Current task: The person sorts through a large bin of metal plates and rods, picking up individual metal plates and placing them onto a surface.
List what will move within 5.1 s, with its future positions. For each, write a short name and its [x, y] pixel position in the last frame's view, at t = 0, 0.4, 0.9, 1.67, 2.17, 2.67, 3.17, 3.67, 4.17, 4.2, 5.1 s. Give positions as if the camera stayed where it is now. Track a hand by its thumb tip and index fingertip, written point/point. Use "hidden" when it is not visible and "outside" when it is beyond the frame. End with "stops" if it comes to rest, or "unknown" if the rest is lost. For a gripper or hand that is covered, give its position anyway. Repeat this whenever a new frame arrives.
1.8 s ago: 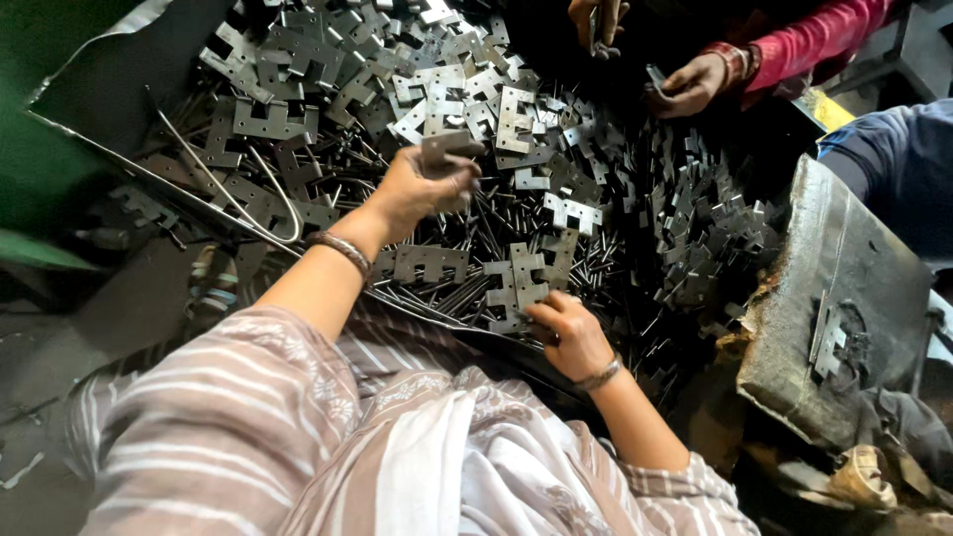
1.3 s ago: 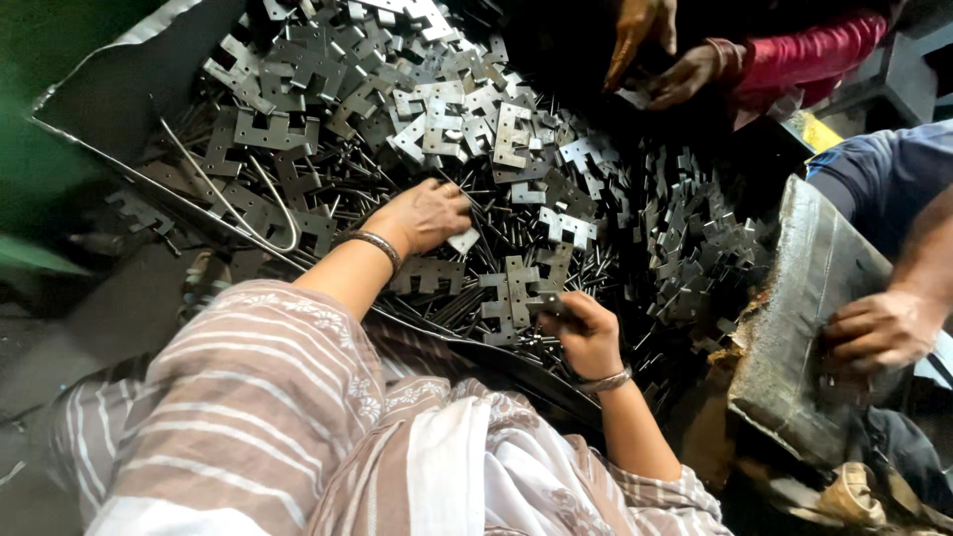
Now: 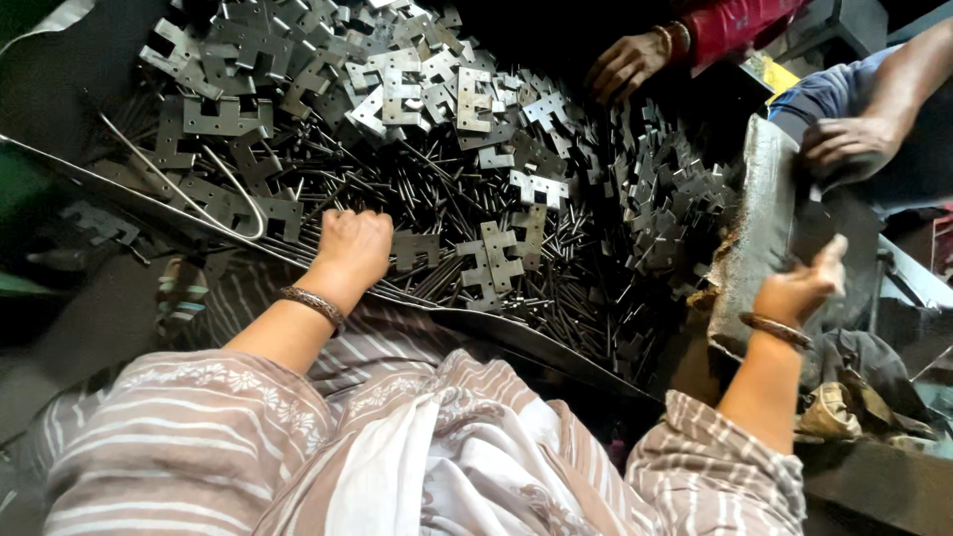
notched steel hinge plate: [414, 252] [414, 252] [383, 231] [290, 205] [405, 244] [738, 204] [791, 291] [791, 291] hidden hidden hidden
notched steel hinge plate: [500, 255] [500, 255] [529, 242] [420, 162] [428, 234] [747, 216] [806, 299] [806, 299] hidden hidden hidden
notched steel hinge plate: [539, 188] [539, 188] [539, 188] [539, 188] [539, 188] [539, 188] [539, 188] [558, 197] [536, 255] [536, 255] [432, 245]
notched steel hinge plate: hidden hidden hidden [401, 255] [408, 244] [415, 233] [429, 232] [355, 219] [388, 169] [412, 197] [436, 252]
left hand: [380, 247]/[378, 236] [388, 252]/[380, 239] [383, 236]/[366, 205] [272, 152]/[282, 144] [377, 185]/[424, 210] [413, 259]/[391, 224] [411, 244]/[416, 229] [363, 208]/[365, 193] [405, 181]/[413, 179] [421, 202]/[428, 198] [424, 208]/[445, 209]
right hand: [787, 264]/[825, 233] [626, 231]/[629, 232] [540, 228]/[532, 224] [441, 178]/[429, 149] [441, 264]/[427, 227] [740, 237]/[750, 224] [639, 224]/[648, 207] [569, 208]/[571, 190] [560, 271]/[562, 231] [559, 271]/[561, 230] [471, 261]/[481, 200]

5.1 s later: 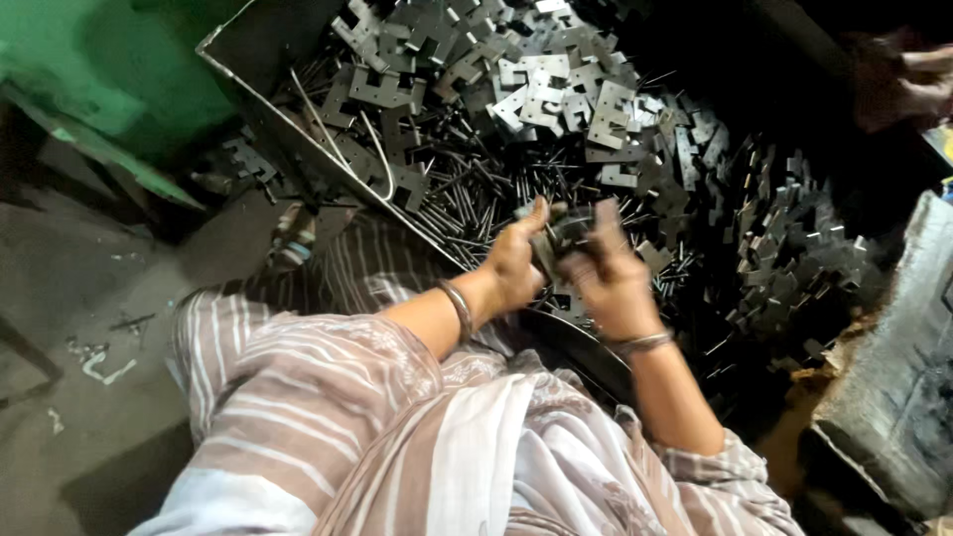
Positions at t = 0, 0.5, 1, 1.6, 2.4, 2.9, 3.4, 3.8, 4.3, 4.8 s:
notched steel hinge plate: [572, 232] [755, 301] outside hidden hidden hidden hidden hidden hidden hidden
notched steel hinge plate: [635, 257] [635, 257] [625, 257] [737, 288] [870, 274] [950, 366] [950, 366] [950, 366] hidden hidden
notched steel hinge plate: [542, 246] [692, 291] [945, 368] hidden hidden hidden hidden hidden hidden hidden
notched steel hinge plate: hidden [393, 126] [600, 171] [713, 208] [863, 256] [941, 361] [941, 361] [941, 361] hidden hidden
notched steel hinge plate: hidden hidden hidden hidden hidden [574, 148] [541, 217] [508, 139] [579, 221] [706, 281]
notched steel hinge plate: hidden hidden hidden hidden hidden hidden [665, 163] [733, 260] [585, 235] [713, 293]
left hand: [542, 201]/[562, 206] [424, 190]/[416, 157] [582, 181]/[584, 174] [571, 212]/[567, 211] [563, 171]/[573, 140] [602, 168]/[591, 160] [544, 215]/[540, 208] [518, 142]/[515, 146] [585, 164]/[595, 207] [501, 154]/[500, 148]
right hand: [574, 262]/[600, 205] [941, 349]/outside [651, 281]/[609, 245] [759, 283]/[736, 253] [850, 311]/[896, 278] [641, 273]/[666, 230] [643, 198]/[659, 161] [812, 250]/[771, 244] [580, 241]/[590, 189] [951, 382]/outside

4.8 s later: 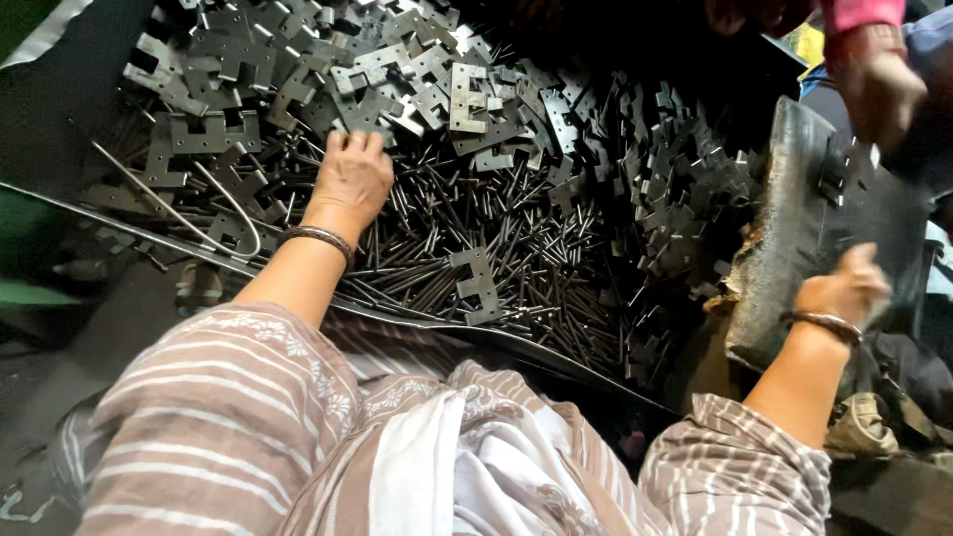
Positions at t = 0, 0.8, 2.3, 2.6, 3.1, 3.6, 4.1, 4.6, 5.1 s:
notched steel hinge plate: [605, 247] [815, 288] hidden hidden hidden hidden hidden hidden hidden
notched steel hinge plate: [614, 257] [825, 295] hidden hidden hidden hidden hidden hidden hidden
notched steel hinge plate: [359, 119] [442, 185] [828, 290] [821, 287] [821, 287] hidden hidden hidden hidden
notched steel hinge plate: hidden hidden [593, 220] [580, 209] [612, 157] [575, 161] [545, 176] [734, 181] [846, 304]
notched steel hinge plate: hidden hidden hidden [441, 261] [421, 237] [398, 211] [374, 194] [719, 189] [830, 296]
left hand: [379, 170]/[377, 164] [430, 179]/[430, 172] [417, 190]/[400, 176] [426, 266]/[421, 212] [445, 241]/[450, 227] [400, 229]/[402, 211] [407, 207]/[410, 159] [403, 157]/[369, 134] [391, 163]/[379, 134]
right hand: [844, 277]/[868, 251] [613, 170]/[621, 169] [762, 242]/[771, 225] [579, 222]/[594, 212] [602, 167]/[601, 155] [559, 164]/[561, 154] [536, 189]/[550, 161] [740, 230]/[745, 200] [676, 214]/[712, 191]

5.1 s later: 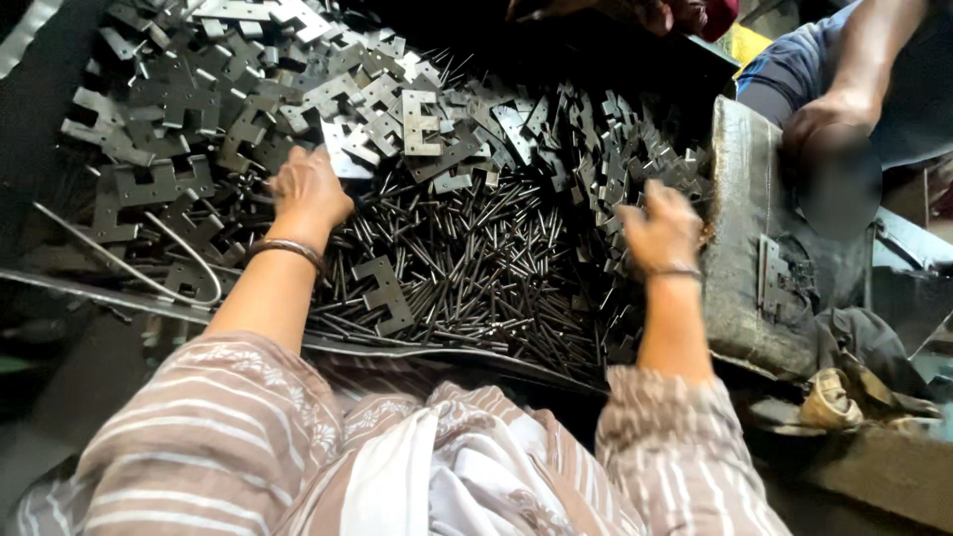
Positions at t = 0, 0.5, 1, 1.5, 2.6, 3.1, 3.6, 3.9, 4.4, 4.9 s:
notched steel hinge plate: [384, 295] [384, 295] [384, 295] [369, 302] [652, 222] [751, 252] stops
notched steel hinge plate: hidden [571, 241] [590, 210] [449, 223] [670, 215] [759, 259] [759, 259] [759, 259] [759, 259] hidden
notched steel hinge plate: hidden hidden hidden hidden [578, 314] [578, 314] [567, 312] [610, 275] [435, 267] [689, 240]
notched steel hinge plate: hidden hidden hidden hidden hidden [405, 258] [393, 220] [416, 262] [423, 253] [674, 252]
left hand: [339, 195]/[323, 168] [356, 146]/[338, 129] [347, 164]/[316, 137] [367, 278]/[374, 262] [410, 303]/[429, 289] [408, 267]/[398, 253] [403, 226]/[418, 212] [405, 272]/[408, 263] [404, 216]/[438, 225] [332, 206]/[330, 202]
right hand: [622, 211]/[653, 186] [585, 247]/[584, 228] [600, 238]/[602, 211] [486, 218]/[462, 210] [653, 251]/[669, 219] [574, 261]/[586, 248] [573, 322]/[576, 295] [630, 257]/[612, 262] [438, 284]/[426, 232] [692, 265]/[714, 238]

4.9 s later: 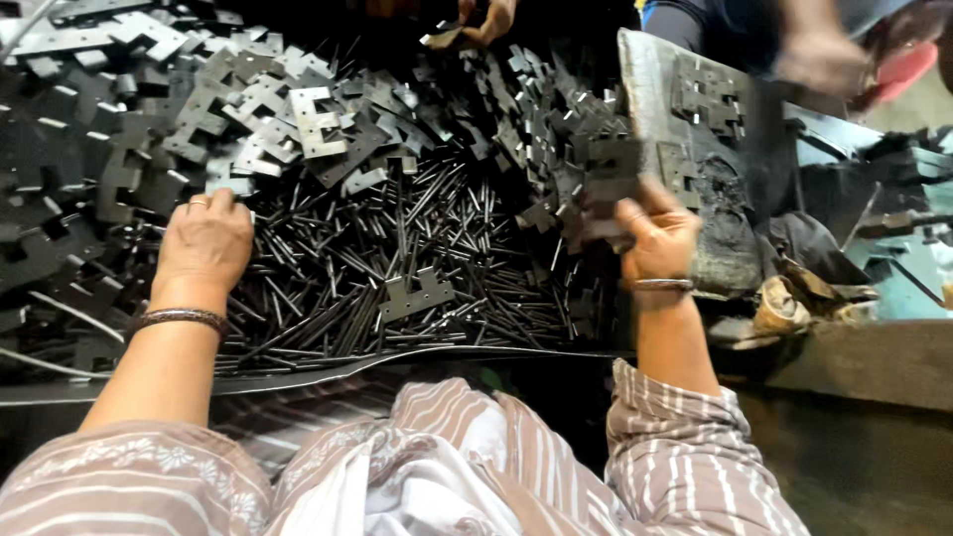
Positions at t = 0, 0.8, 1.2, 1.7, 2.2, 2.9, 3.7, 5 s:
notched steel hinge plate: [415, 295] [408, 293] [517, 228] [377, 210] hidden hidden hidden hidden
notched steel hinge plate: [610, 179] [698, 200] [698, 200] hidden hidden hidden hidden hidden
notched steel hinge plate: [599, 194] [686, 193] [686, 193] hidden hidden hidden hidden hidden
notched steel hinge plate: [226, 179] [368, 282] [305, 226] [371, 211] hidden hidden hidden hidden
notched steel hinge plate: hidden hidden hidden hidden [262, 137] [280, 234] [488, 232] [488, 232]
left hand: [236, 223]/[234, 218] [349, 305]/[343, 290] [311, 242]/[313, 226] [395, 220]/[379, 206] [265, 168]/[268, 154] [252, 208]/[259, 197] [205, 180]/[204, 181] [265, 199]/[284, 196]
right hand: [621, 203]/[637, 170] [431, 310]/[419, 261] [534, 212]/[537, 192] [398, 245]/[380, 209] [708, 214]/[721, 160] [558, 182]/[567, 169] [566, 167]/[552, 173] [721, 167]/[728, 133]

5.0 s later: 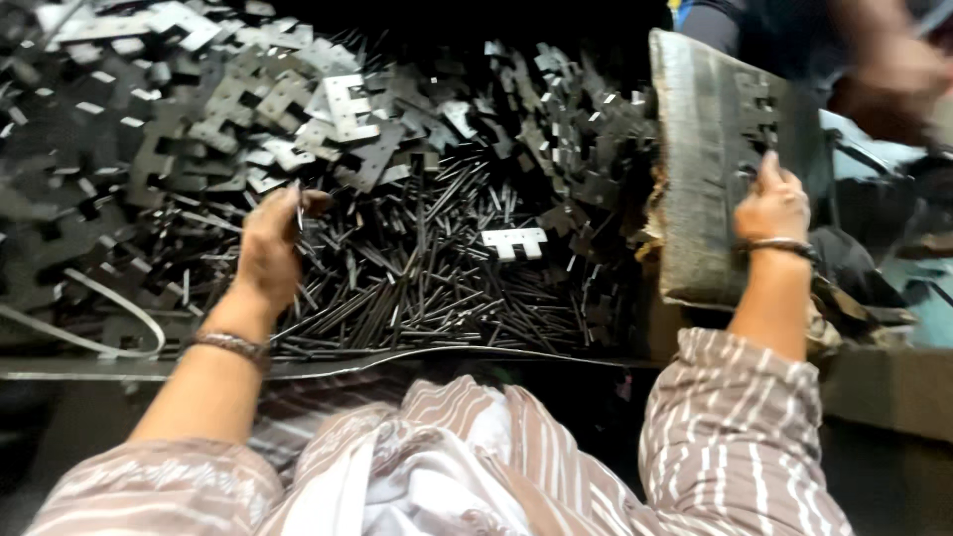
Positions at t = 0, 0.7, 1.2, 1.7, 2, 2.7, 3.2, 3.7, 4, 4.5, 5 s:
notched steel hinge plate: [301, 205] [416, 246] [319, 237] [603, 219] [736, 191] hidden hidden hidden hidden hidden hidden
notched steel hinge plate: hidden [535, 249] [479, 198] [612, 222] [749, 197] hidden hidden hidden hidden hidden hidden
notched steel hinge plate: hidden hidden hidden hidden [393, 236] [163, 194] [339, 244] [229, 195] [428, 261] [679, 173] [731, 243]
notched steel hinge plate: hidden hidden hidden hidden hidden hidden [527, 240] [492, 219] [448, 244] [691, 178] [748, 249]
left hand: [300, 200]/[318, 197] [401, 263]/[396, 253] [318, 209]/[334, 198] [389, 212]/[372, 158] [393, 271]/[394, 259] [96, 178]/[118, 179] [359, 239]/[348, 226] [250, 167]/[256, 156] [417, 217]/[455, 223] [410, 218]/[389, 167] [404, 239]/[406, 214]
right hand: [759, 186]/[768, 152] [533, 262]/[530, 248] [481, 230]/[481, 192] [618, 215]/[600, 182] [727, 219]/[754, 188] [557, 177]/[554, 165] [560, 236]/[562, 207] [501, 240]/[503, 203] [467, 271]/[440, 255] [681, 225]/[693, 189] [538, 251]/[511, 224]

